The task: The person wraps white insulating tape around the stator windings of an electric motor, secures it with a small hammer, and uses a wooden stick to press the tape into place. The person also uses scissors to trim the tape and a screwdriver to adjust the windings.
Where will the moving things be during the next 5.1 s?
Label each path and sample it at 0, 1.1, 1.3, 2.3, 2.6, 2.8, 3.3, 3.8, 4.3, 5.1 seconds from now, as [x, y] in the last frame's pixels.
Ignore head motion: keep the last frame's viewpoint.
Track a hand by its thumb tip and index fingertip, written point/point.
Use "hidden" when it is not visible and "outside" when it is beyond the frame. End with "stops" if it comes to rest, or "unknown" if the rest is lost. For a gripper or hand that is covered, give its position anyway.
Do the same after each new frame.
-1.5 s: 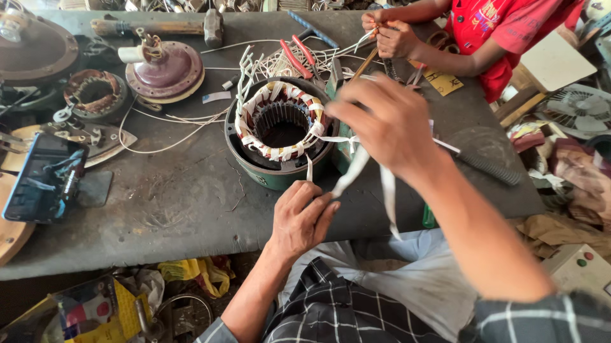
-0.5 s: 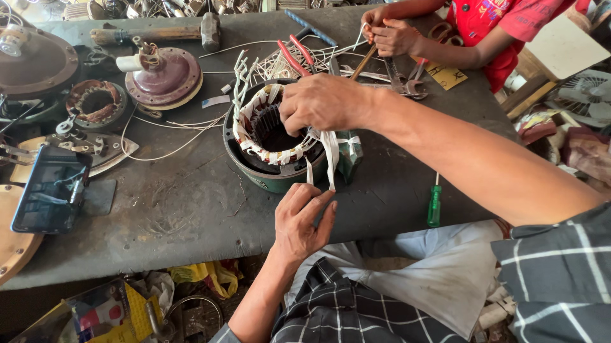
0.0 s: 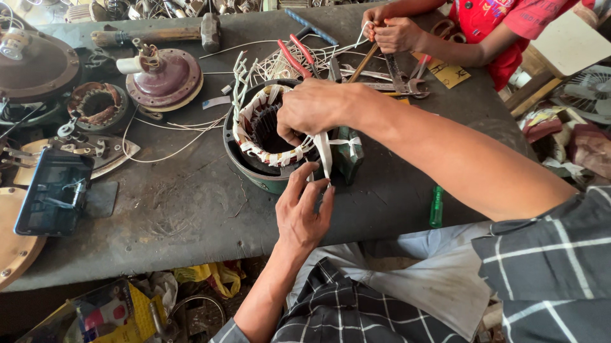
white insulating tape strip: [323, 152] [329, 170] [310, 153] [307, 146] [317, 144] [312, 134] [298, 125] [306, 128] [313, 131] [303, 132]
left hand: [330, 188]/[325, 179] [317, 162]/[310, 147] [311, 164]/[303, 149] [294, 155]/[286, 129] [299, 135]/[290, 109] [305, 130]/[295, 104] [302, 137]/[270, 89] [307, 151]/[275, 105] [308, 152]/[278, 103] [306, 154]/[271, 107]
right hand: [296, 129]/[297, 143] [303, 132]/[290, 124] [296, 131]/[263, 118] [336, 143]/[321, 113] [310, 161]/[317, 132] [312, 141]/[317, 120] [308, 141]/[311, 117] [315, 137]/[311, 112] [315, 124]/[319, 115] [297, 120]/[293, 105]

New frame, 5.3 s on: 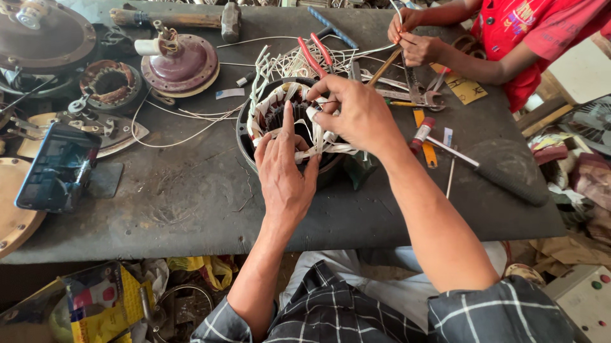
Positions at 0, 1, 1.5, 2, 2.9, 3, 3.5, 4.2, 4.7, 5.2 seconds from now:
white insulating tape strip: [319, 133] [337, 146] [401, 183] [348, 192] [337, 188] [342, 186] [351, 207] [355, 190] [361, 185] [367, 195]
left hand: [315, 158]/[285, 106] [331, 168]/[307, 121] [331, 172]/[307, 119] [328, 173]/[303, 116] [323, 172]/[300, 121] [325, 170]/[300, 123] [330, 160]/[297, 123] [324, 161]/[293, 119] [329, 163]/[289, 121] [333, 172]/[296, 129]
right hand: [316, 118]/[314, 99] [346, 129]/[348, 112] [433, 198]/[430, 190] [355, 183]/[362, 174] [351, 209]/[343, 204] [355, 208]/[349, 206] [353, 192]/[347, 194] [355, 186]/[347, 189] [365, 184]/[359, 193] [379, 198]/[373, 210]

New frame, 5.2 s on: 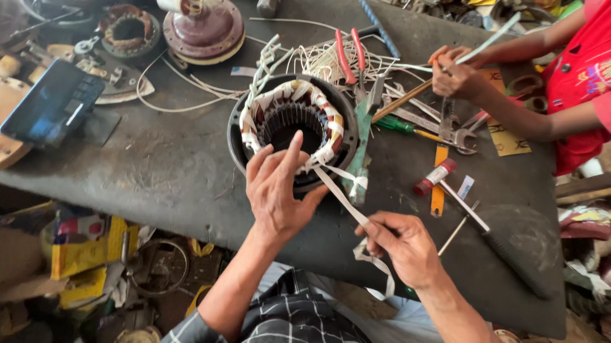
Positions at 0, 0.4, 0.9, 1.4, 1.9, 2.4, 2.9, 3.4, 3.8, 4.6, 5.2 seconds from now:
white insulating tape strip: [359, 219] [370, 198] [359, 164] [349, 185] [392, 180] [389, 204] [415, 239] [363, 233] [351, 212] [358, 206] [340, 180]
left hand: [327, 186]/[297, 133] [339, 185]/[306, 134] [336, 183]/[306, 123] [336, 161]/[374, 111] [353, 149]/[379, 139] [344, 136]/[381, 112] [374, 208]/[409, 188] [360, 229]/[359, 224] [350, 239]/[342, 234] [349, 240]/[335, 236] [348, 243]/[330, 237]
right hand: [369, 227]/[360, 236] [377, 205]/[372, 203] [365, 112]/[358, 105] [385, 165]/[378, 154] [396, 164]/[389, 147] [409, 253]/[411, 232] [439, 274]/[440, 253] [385, 194]/[386, 176] [366, 193]/[378, 184] [395, 203]/[402, 195] [363, 157]/[370, 157]

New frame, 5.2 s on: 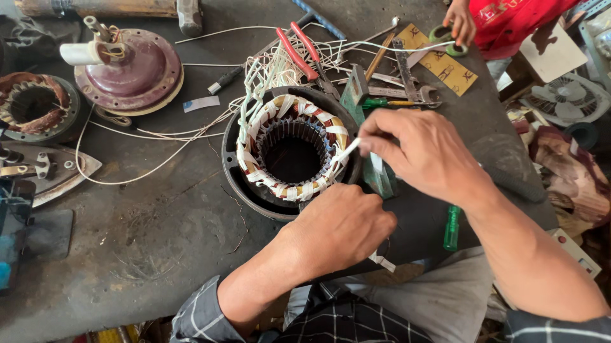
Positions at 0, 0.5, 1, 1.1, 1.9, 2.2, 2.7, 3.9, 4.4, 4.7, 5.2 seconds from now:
white insulating tape strip: [348, 176] [345, 172] [351, 187] [351, 185] [359, 182] [359, 183] [360, 184] [368, 185] stops
small red-headed hammer: [503, 184] [503, 184] [503, 184] [503, 184] [469, 142] [428, 145] [378, 146] [331, 111] [337, 127] [341, 127] [341, 123]
left hand: [382, 232]/[361, 233] [395, 234]/[389, 227] [414, 227]/[416, 203] [417, 220]/[416, 201] [416, 195]/[439, 173] [412, 196]/[441, 179] [417, 200]/[439, 187] [424, 201]/[454, 186] [427, 203]/[456, 188] [424, 202]/[457, 186] [428, 203]/[462, 185]
right hand: [363, 147]/[367, 144] [368, 114]/[367, 113] [429, 181]/[424, 167] [430, 201]/[422, 175] [463, 140]/[462, 124] [437, 160]/[414, 137] [392, 161]/[355, 141] [360, 131]/[320, 118] [392, 125]/[334, 124] [382, 129]/[327, 126] [380, 125]/[327, 125]

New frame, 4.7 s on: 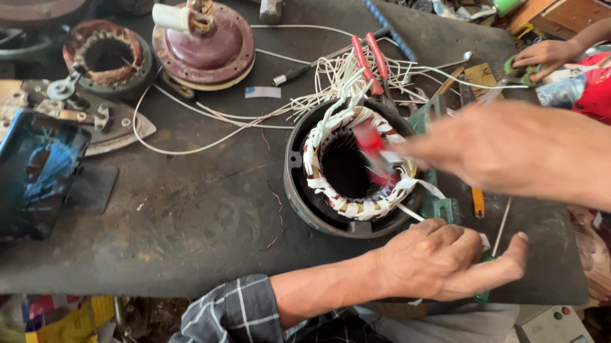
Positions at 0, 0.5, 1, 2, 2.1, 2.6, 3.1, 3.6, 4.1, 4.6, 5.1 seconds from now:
small red-headed hammer: [415, 154] [416, 151] [419, 148] [430, 147] [428, 168] [430, 168] [466, 208] [468, 206] [464, 188] [447, 184] [429, 166]
right hand: [442, 163]/[382, 145] [441, 158]/[382, 144] [427, 154]/[376, 132] [441, 150]/[399, 129] [443, 173]/[409, 157] [443, 175]/[410, 160] [481, 215]/[448, 196] [488, 223]/[455, 197] [482, 204]/[457, 182] [456, 195]/[424, 167] [439, 168]/[407, 154]

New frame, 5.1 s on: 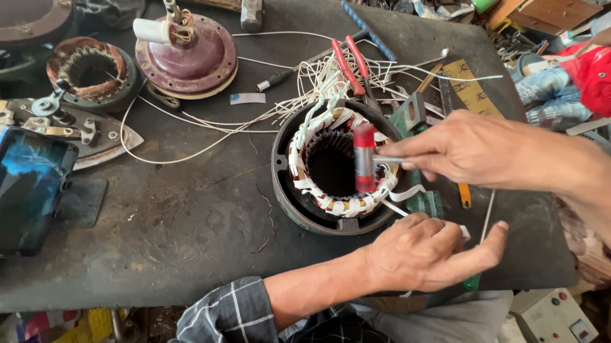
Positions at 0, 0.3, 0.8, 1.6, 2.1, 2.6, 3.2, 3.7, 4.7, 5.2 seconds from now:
white insulating tape strip: [399, 211] [399, 209] [400, 210] [418, 245] [397, 194] [390, 202] [487, 233] [469, 264] [423, 280] [497, 283]
small red-headed hammer: [411, 160] [407, 156] [407, 152] [485, 173] [524, 228] stops
left hand: [453, 242]/[496, 230] [456, 244]/[498, 230] [455, 246]/[499, 231] [450, 202]/[474, 161] [400, 134]/[417, 93] [390, 134]/[398, 96] [421, 209]/[477, 177] [425, 237]/[454, 217] [448, 275]/[468, 233] [441, 258]/[463, 240]
right hand: [423, 162]/[392, 151] [423, 168]/[382, 149] [423, 159]/[393, 146] [472, 176]/[467, 159] [437, 186]/[438, 164] [395, 187]/[396, 174] [493, 248]/[479, 241] [534, 322]/[522, 302] [402, 287]/[394, 280] [567, 326]/[535, 304]

